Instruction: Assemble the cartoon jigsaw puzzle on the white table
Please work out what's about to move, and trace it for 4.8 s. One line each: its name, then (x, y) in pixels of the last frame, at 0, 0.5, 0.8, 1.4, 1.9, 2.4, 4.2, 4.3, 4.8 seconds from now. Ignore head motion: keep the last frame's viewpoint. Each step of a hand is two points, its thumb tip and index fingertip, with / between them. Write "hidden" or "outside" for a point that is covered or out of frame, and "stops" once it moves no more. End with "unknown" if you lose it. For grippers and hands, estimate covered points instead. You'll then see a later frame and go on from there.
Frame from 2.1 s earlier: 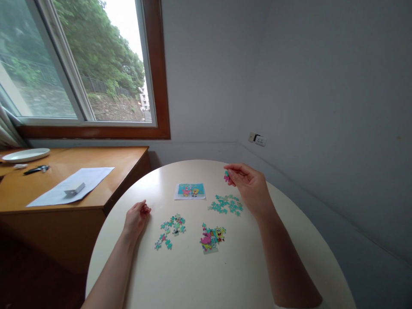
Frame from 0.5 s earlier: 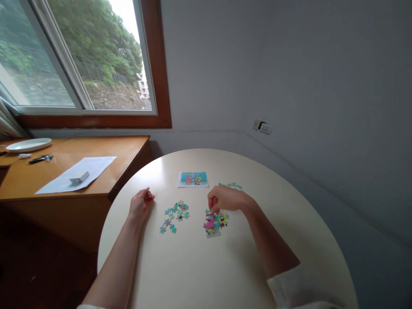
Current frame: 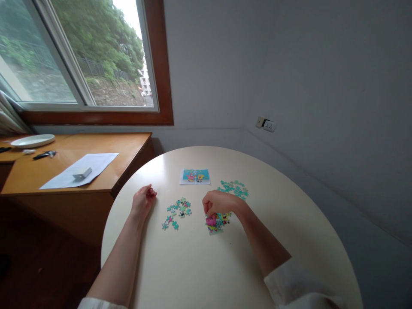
right hand: (210, 216)/(207, 216) (210, 216)/(206, 216) (210, 216)/(206, 215) (209, 216)/(205, 214) (209, 217)/(206, 214) (210, 217)/(209, 210) (230, 198)/(229, 200) stops

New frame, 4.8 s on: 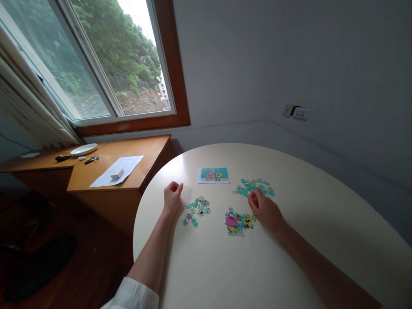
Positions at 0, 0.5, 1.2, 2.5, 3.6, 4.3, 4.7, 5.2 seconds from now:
mostly teal puzzle piece: hidden hidden (200, 200) (199, 184) (198, 182) (195, 181) (194, 180) (212, 193)
left hand: (184, 184)/(180, 191) (205, 203)/(209, 199) (204, 202)/(205, 202) (200, 186)/(199, 182) (198, 183)/(197, 183) (194, 181)/(194, 183) (193, 181)/(193, 184) (212, 193)/(210, 195)
right hand: (250, 197)/(250, 199) (245, 201)/(252, 205) stops

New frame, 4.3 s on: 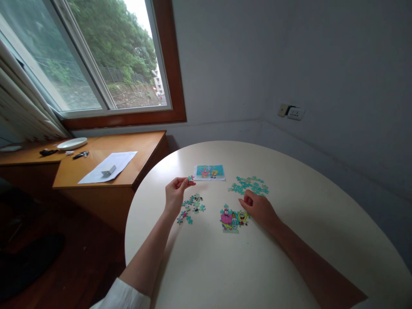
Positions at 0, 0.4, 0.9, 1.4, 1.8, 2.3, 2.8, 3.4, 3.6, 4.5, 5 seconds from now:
mostly teal puzzle piece: (191, 179) (190, 178) (207, 191) (220, 207) stops
left hand: (189, 178)/(189, 180) (188, 178)/(188, 182) (207, 190)/(205, 192) (216, 206)/(219, 209) (219, 207)/(222, 209) (218, 206)/(222, 208) (218, 207)/(221, 209) (219, 207)/(221, 211) (218, 208)/(222, 212) (217, 210)/(223, 215) (216, 208)/(227, 207)
right hand: (241, 200)/(246, 204) (241, 200)/(247, 204) (241, 200)/(246, 204) (241, 200)/(246, 204) (241, 200)/(246, 204) (241, 200)/(246, 204) (238, 202)/(234, 204) (233, 211)/(225, 212) (233, 210)/(225, 212) (232, 209)/(226, 213) (241, 197)/(235, 195)

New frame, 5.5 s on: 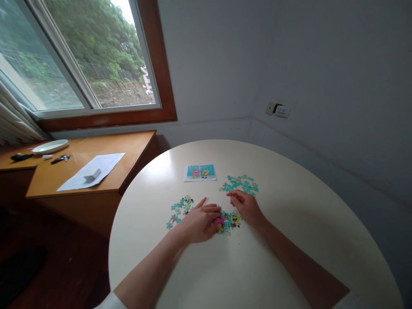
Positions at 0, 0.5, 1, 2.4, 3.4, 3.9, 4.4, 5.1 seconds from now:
left hand: (219, 225)/(225, 220) (213, 213)/(220, 214) (191, 191)/(192, 191) (166, 186)/(164, 190) stops
right hand: (232, 197)/(226, 196) (232, 198)/(226, 198) (230, 198)/(226, 197) (223, 201)/(238, 207) (227, 195)/(238, 202) (230, 194)/(234, 198) (235, 192)/(239, 197) (235, 194)/(240, 198)

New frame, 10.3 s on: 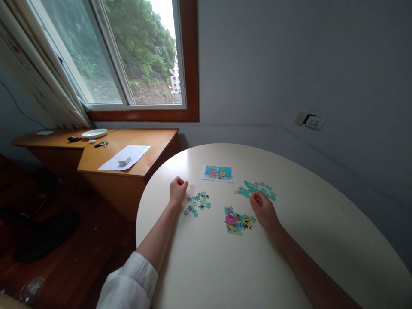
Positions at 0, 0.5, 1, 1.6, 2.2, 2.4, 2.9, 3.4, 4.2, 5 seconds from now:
teal puzzle piece with pink patch: (190, 209) (190, 209) (189, 209) (186, 208) (186, 202) (206, 198) (232, 202) (233, 204) (232, 211) (232, 210)
left hand: (186, 182)/(183, 186) (184, 187)/(183, 190) (191, 208)/(189, 205) (187, 212)/(185, 210) (188, 202)/(187, 203) (208, 201)/(207, 200) (235, 204)/(233, 204) (229, 204)/(228, 202) (232, 218)/(228, 212) (231, 217)/(229, 212)
right hand: (249, 197)/(253, 202) (249, 197)/(252, 200) (249, 197)/(252, 200) (249, 197)/(251, 200) (249, 197)/(252, 201) (247, 197)/(248, 200) (239, 204)/(234, 197) (239, 205)/(236, 204) (238, 209)/(237, 210) (238, 209)/(236, 210)

